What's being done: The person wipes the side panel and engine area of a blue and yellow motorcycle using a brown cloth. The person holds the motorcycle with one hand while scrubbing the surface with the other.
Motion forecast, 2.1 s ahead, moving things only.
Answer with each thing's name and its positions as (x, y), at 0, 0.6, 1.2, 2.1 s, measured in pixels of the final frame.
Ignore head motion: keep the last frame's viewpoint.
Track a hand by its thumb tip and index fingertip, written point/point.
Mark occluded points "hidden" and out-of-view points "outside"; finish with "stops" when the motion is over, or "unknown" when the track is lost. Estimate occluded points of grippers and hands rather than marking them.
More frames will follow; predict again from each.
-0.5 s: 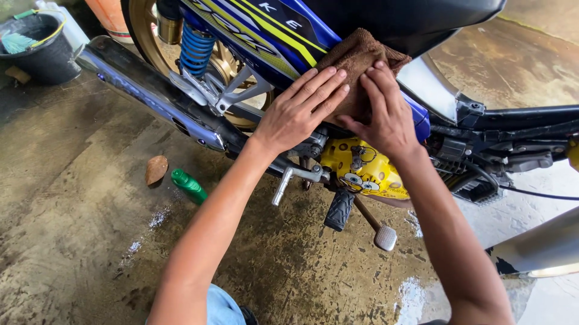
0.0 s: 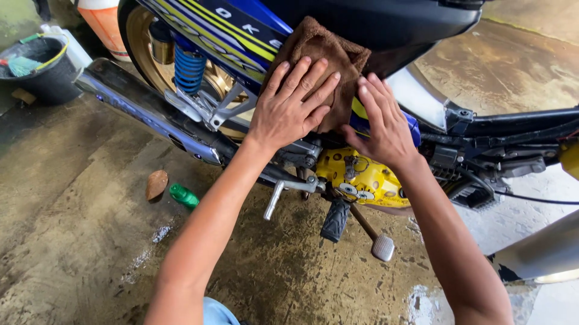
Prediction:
brown cloth: (317, 70) (318, 67) (250, 21) (296, 68)
left hand: (330, 102)/(336, 71) (332, 91)/(332, 56) (247, 22)/outside (315, 99)/(320, 69)
right hand: (342, 120)/(361, 82) (350, 120)/(397, 79) (348, 120)/(406, 72) (384, 154)/(431, 75)

